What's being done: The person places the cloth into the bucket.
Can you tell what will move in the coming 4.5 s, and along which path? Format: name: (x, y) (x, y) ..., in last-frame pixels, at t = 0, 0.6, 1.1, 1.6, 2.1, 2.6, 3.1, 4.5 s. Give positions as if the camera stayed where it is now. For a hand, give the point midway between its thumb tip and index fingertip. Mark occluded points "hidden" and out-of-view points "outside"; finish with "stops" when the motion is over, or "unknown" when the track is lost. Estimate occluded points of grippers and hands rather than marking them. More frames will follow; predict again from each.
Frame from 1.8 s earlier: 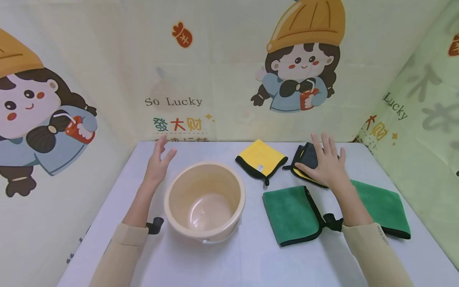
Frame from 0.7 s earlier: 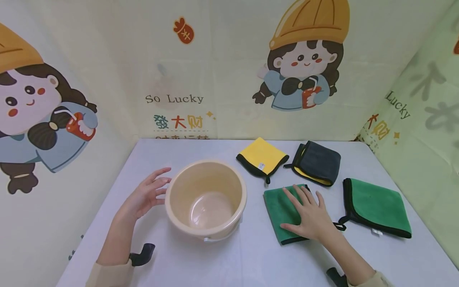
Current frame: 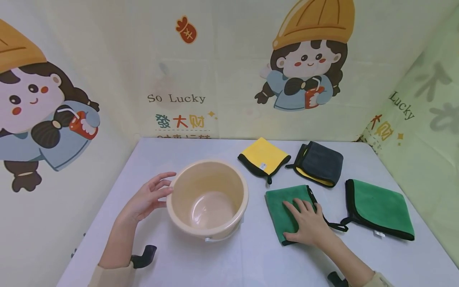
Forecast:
green cloth with black trim: (293, 214) (294, 209) (294, 207) (288, 193) (265, 166) (225, 172) (208, 183) (206, 198)
right hand: (284, 220) (290, 215) (290, 214) (288, 199) (266, 177) (227, 185) (202, 199) (197, 211)

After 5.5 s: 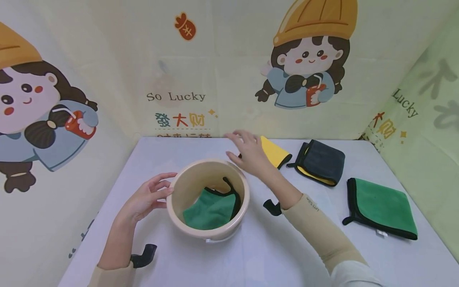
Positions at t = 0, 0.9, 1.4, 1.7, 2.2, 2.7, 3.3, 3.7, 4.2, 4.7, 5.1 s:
yellow cloth with black trim: (271, 154) (264, 155) (265, 153) (265, 152) (263, 152) (260, 147) (248, 143) (236, 150) (219, 170) (205, 185) (201, 191)
right hand: (223, 149) (258, 158) (260, 159) (261, 158) (262, 157) (262, 150) (251, 150) (241, 158) (226, 177) (211, 195) (204, 199)

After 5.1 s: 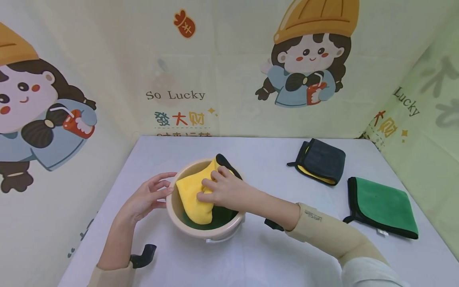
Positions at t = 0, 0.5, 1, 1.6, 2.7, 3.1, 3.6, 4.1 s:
yellow cloth with black trim: (201, 191) (199, 194) (198, 196) (198, 198) (202, 201) (206, 199) stops
right hand: (204, 199) (199, 204) (196, 205) (197, 208) (203, 209) (218, 185) (286, 157) (346, 167)

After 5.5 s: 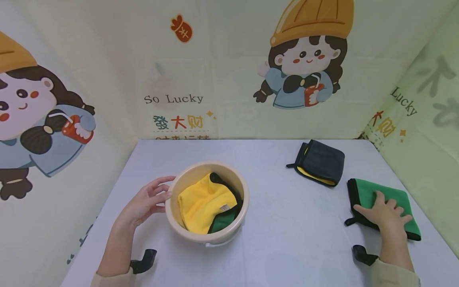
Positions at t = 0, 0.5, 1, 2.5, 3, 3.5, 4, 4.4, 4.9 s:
green cloth with black trim: (383, 207) (384, 207) (386, 207) (316, 153) (268, 154) (231, 169) (214, 184) (207, 191) (205, 196)
right hand: (372, 199) (374, 201) (378, 201) (311, 158) (265, 162) (227, 179) (206, 196) (199, 205) (197, 209)

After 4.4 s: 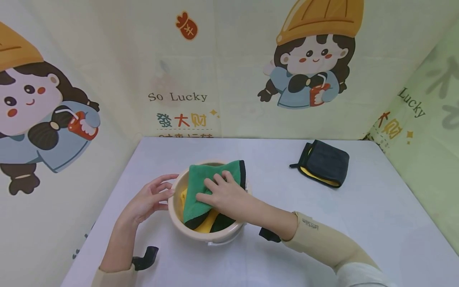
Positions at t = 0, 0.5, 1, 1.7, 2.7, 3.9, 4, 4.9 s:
green cloth with black trim: (210, 191) (208, 195) (208, 198) (208, 199) (212, 200) stops
dark gray cloth with yellow lining: (325, 163) (325, 163) (325, 163) (325, 163) (325, 163) (327, 161) (327, 161) (315, 144)
right hand: (202, 204) (199, 207) (202, 214) (203, 208) (311, 146) (319, 160) (321, 161) (313, 144)

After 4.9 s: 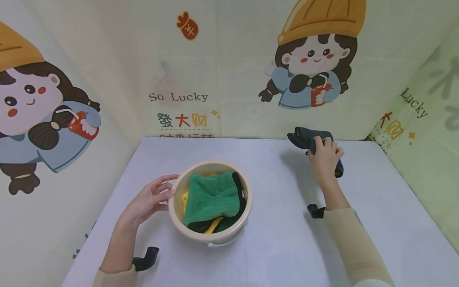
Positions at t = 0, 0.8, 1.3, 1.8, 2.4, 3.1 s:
dark gray cloth with yellow lining: (317, 144) (262, 148) (227, 173) (214, 188) (211, 191) (207, 196)
right hand: (314, 144) (261, 155) (226, 188) (207, 205) (204, 210) (206, 216)

